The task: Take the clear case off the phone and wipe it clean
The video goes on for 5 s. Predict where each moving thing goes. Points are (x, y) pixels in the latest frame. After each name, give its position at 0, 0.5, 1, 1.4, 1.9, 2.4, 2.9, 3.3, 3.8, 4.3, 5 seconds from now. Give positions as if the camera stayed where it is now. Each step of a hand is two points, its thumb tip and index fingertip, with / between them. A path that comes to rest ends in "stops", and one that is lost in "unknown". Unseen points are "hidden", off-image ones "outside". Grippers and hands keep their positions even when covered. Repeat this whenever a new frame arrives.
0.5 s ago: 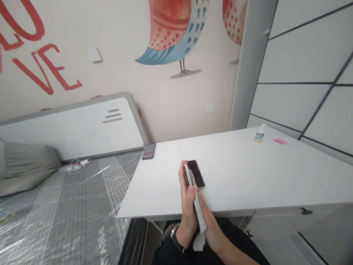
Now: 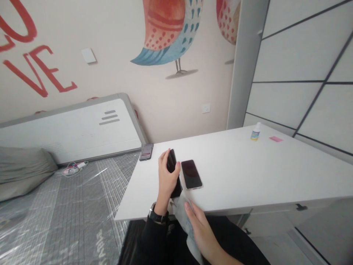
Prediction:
pink-edged smartphone: (191, 174) (191, 174) (190, 175) (190, 175) (192, 174) (196, 191) (208, 207) (205, 211) (200, 202) (203, 206) (208, 215)
clear phone case: (191, 176) (191, 176) (190, 177) (190, 177) (192, 176) (196, 193) (208, 207) (205, 211) (200, 201) (203, 205) (208, 213)
gray cleaning cloth: (205, 195) (214, 181) (213, 176) stops
left hand: (177, 162)/(171, 150) (179, 167)/(174, 158) (180, 166)/(175, 160) (179, 165)/(176, 159) (174, 161)/(172, 155) (204, 197)/(205, 186) (214, 217)/(224, 212) (202, 220)/(209, 212) (193, 206)/(194, 197) (192, 212)/(199, 203) (193, 213)/(203, 213)

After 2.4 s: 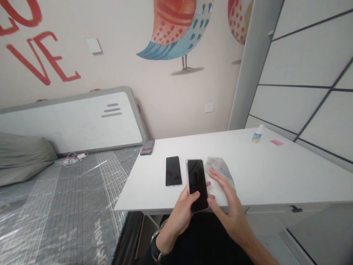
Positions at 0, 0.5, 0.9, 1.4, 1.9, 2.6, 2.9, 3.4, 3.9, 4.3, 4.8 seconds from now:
pink-edged smartphone: (197, 185) (208, 200) (205, 204) (199, 196) (202, 200) (206, 209) (203, 203) (202, 205) (194, 204) (193, 206) (175, 194)
clear phone case: (197, 186) (208, 200) (205, 203) (199, 195) (202, 199) (206, 206) (203, 201) (201, 201) (194, 204) (193, 206) (175, 195)
left hand: (203, 191)/(205, 181) (212, 211)/(222, 206) (201, 213)/(208, 206) (192, 200)/(193, 191) (190, 206)/(198, 198) (191, 207)/(201, 207) (192, 207)/(198, 203) (200, 211)/(198, 210) (192, 207)/(188, 207) (191, 208)/(185, 211) (173, 195)/(176, 192)
right hand: (207, 195)/(210, 172) (220, 181)/(213, 192) (221, 194)/(213, 198) (220, 198)/(206, 193) (223, 200)/(211, 201) (234, 206)/(218, 211) (220, 205)/(208, 201) (213, 181)/(214, 198) (217, 203)/(198, 194) (212, 210)/(200, 201) (218, 191)/(214, 199)

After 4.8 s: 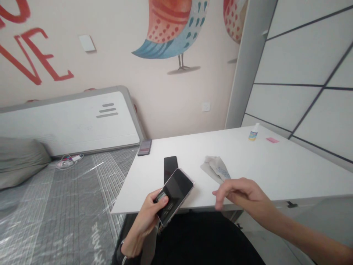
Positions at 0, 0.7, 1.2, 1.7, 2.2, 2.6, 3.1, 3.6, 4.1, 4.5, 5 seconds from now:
pink-edged smartphone: (173, 196) (185, 201) (196, 191) (207, 175) (217, 171) (238, 159) (241, 165) stops
clear phone case: (174, 197) (190, 206) (197, 194) (201, 178) (191, 170) (187, 170) (187, 175) (186, 179) (183, 181) (184, 181) (197, 182)
left hand: (171, 197)/(175, 194) (179, 205)/(185, 198) (195, 194)/(196, 190) (189, 176)/(198, 181) (184, 169)/(187, 168) (190, 176)/(182, 167) (194, 180)/(187, 171) (190, 187)/(182, 168) (181, 185)/(177, 167) (177, 180)/(176, 168) (188, 178)/(192, 167)
right hand: (217, 191)/(213, 200) (211, 200)/(192, 174) (210, 186)/(198, 165) (206, 160)/(203, 152) (227, 155)/(215, 147) (230, 143)/(230, 147) (229, 153)/(230, 151) (228, 154)/(229, 154) (215, 168)/(219, 168) (227, 158)/(227, 165) (217, 181)/(205, 181)

